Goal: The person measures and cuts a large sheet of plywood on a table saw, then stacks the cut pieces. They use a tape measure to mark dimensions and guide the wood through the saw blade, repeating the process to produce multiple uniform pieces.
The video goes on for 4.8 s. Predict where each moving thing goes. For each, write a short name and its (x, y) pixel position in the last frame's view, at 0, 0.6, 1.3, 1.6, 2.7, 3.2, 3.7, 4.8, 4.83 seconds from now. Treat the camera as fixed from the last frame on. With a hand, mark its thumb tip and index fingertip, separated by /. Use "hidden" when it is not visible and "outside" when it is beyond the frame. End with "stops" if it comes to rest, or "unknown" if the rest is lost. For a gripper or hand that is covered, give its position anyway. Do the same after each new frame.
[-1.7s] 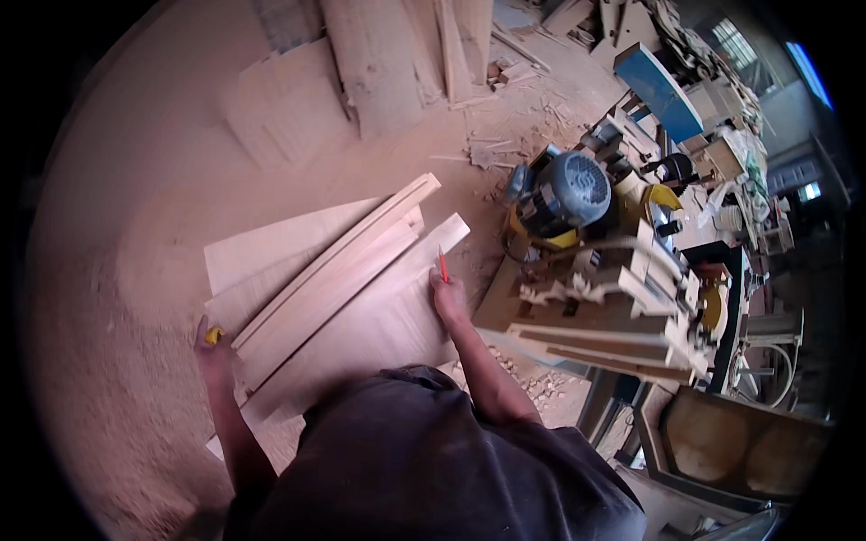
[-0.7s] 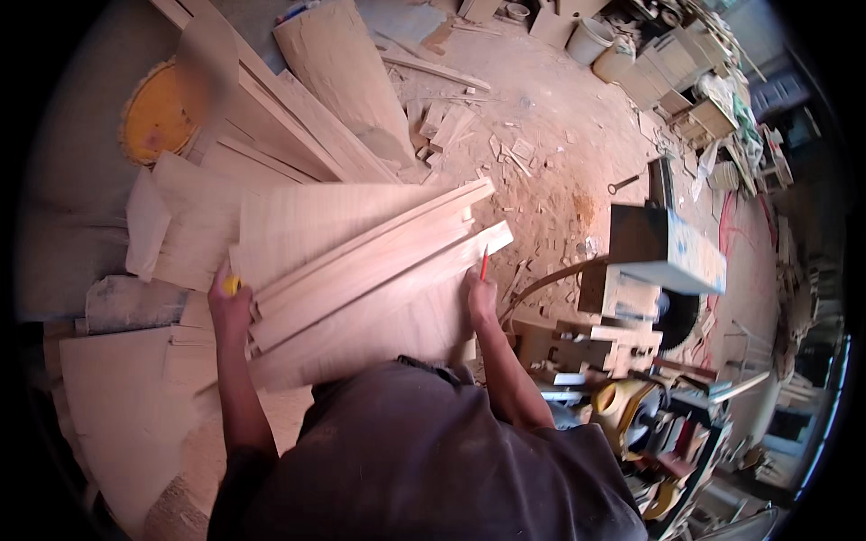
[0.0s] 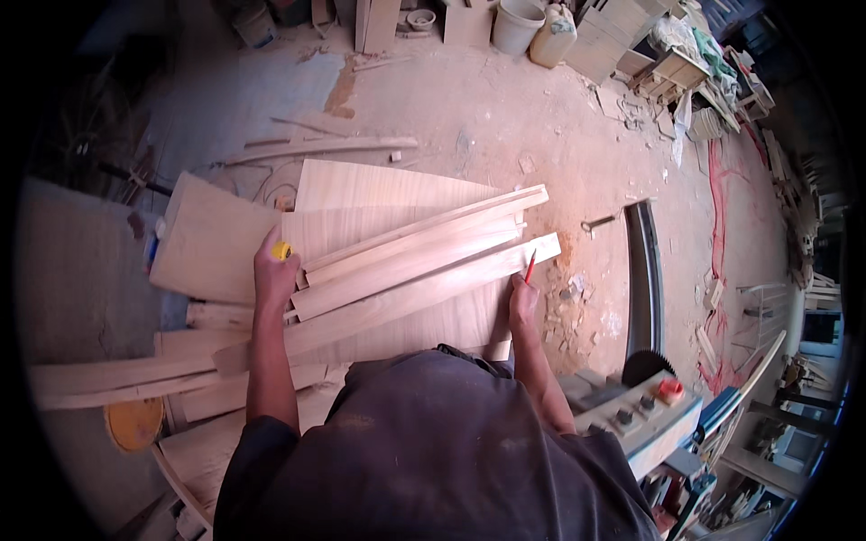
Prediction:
stack of plywood panels and wood strips: (406, 264) (447, 145) (387, 65) (340, 64) (229, 74) (222, 72) (203, 98) (176, 143) (176, 143)
yellow tape measure: (280, 250) (347, 92) (301, 24) (259, 31) (159, 73) (157, 87) (138, 116) (170, 33) (170, 33)
red pencil: (529, 268) (556, 96) outside outside (231, 7) (201, 17) (173, 43) (193, 33) (193, 33)
left hand: (294, 261)/(280, 232) (363, 90)/(348, 80) (306, 22)/(291, 24) (265, 27)/(250, 35) (162, 67)/(156, 78) (158, 82)/(155, 92) (139, 111)/(137, 122) (168, 31)/(174, 38) (168, 31)/(174, 38)
right hand: (517, 271)/(512, 287) (549, 104)/(546, 113) (443, 8)/(440, 14) outside (231, 9)/(236, 11) (202, 19)/(209, 18) (173, 46)/(178, 46) (194, 33)/(199, 32) (193, 34)/(198, 33)

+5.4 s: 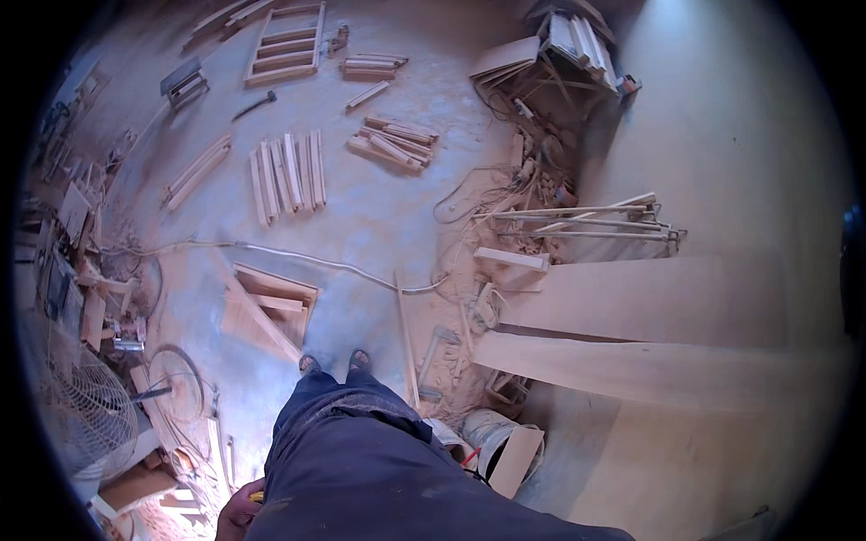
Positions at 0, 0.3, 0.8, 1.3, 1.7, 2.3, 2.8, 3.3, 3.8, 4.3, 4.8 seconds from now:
yellow tape measure: (256, 496) (244, 485) (218, 364) (377, 246) (452, 166) (510, 160) (525, 150) (582, 85) (562, 76) (568, 62) (566, 54)
red pencil: (470, 457) (461, 437) (423, 334) (414, 217) (481, 146) (521, 150) (543, 153) (596, 89) (574, 79) (576, 61) (577, 56)
left hand: (262, 487)/(266, 469) (252, 479)/(257, 458) (233, 373)/(230, 348) (329, 241)/(332, 215) outside outside outside outside outside (535, 4)/(532, 4) (536, 5)/(532, 4)
right hand: (438, 445)/(444, 451) (436, 456)/(448, 460) (414, 330)/(412, 335) (400, 232)/(379, 236) (463, 164)/(447, 168) (522, 161)/(505, 157) (537, 159)/(526, 152) (589, 93)/(580, 89) (570, 84)/(565, 84) (568, 64)/(565, 66) (569, 55)/(570, 58)

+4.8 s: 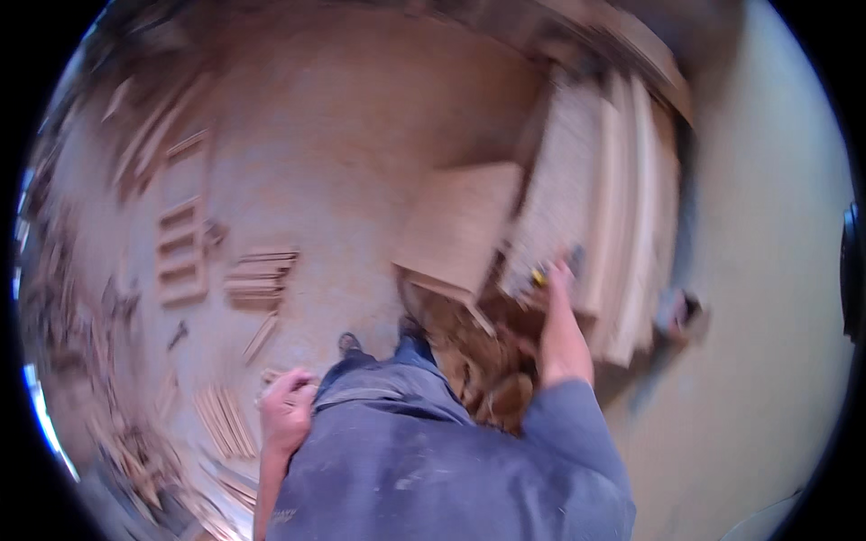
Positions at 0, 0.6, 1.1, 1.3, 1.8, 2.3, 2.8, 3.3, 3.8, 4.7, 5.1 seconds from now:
yellow tape measure: (540, 276) (559, 278) stops
red pencil: (547, 319) (571, 274) stops
long wooden rail with mortise slots: (640, 210) (640, 210) (640, 210) (648, 235) (648, 222) (629, 276) (584, 236) (546, 222) (559, 207) (594, 220) (594, 220)
long plain wooden beam: (618, 210) (618, 210) (618, 210) (618, 210) (618, 210) (618, 210) (618, 210) (618, 210) (625, 232) (599, 269) (557, 241)
left hand: (312, 390)/(309, 372) (495, 357)/(515, 342) (447, 351)/(457, 346) (357, 346)/(360, 339) (422, 279)/(421, 261) (587, 318)/(584, 327) (554, 295)/(546, 282) (506, 309)/(486, 288) (499, 298)/(481, 270) (596, 308)/(592, 311) (572, 256)/(560, 253)
right hand: (552, 265)/(558, 263) (432, 260)/(425, 253) (521, 318)/(523, 316) (595, 348)/(618, 354) (593, 348)/(609, 344) (527, 419)/(517, 394) (499, 383)/(489, 364) (572, 364)/(564, 358) (603, 355)/(593, 348) (525, 466)/(526, 451) (496, 418)/(498, 404)

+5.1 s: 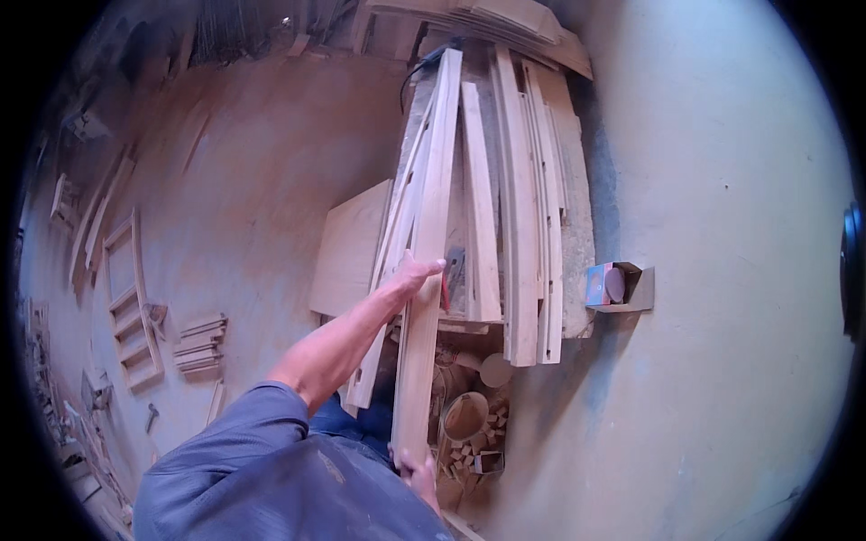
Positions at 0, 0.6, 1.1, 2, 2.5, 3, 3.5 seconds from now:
long wooden rail with mortise slots: (396, 230) (360, 231) (296, 349) (180, 516) (113, 482) (99, 434) (85, 437)
long plain wooden beam: (428, 250) (395, 236) (344, 338) (203, 493) (131, 471) (114, 423) (96, 429)
left hand: (439, 263)/(432, 262) (378, 368)/(378, 338) (308, 472)/(281, 425) outside/(246, 531) outside/(191, 523) (164, 516)/(161, 508) (123, 501)/(131, 501)
right hand: (403, 454)/(410, 437) (398, 352)/(376, 347) (383, 315)/(361, 313) unknown

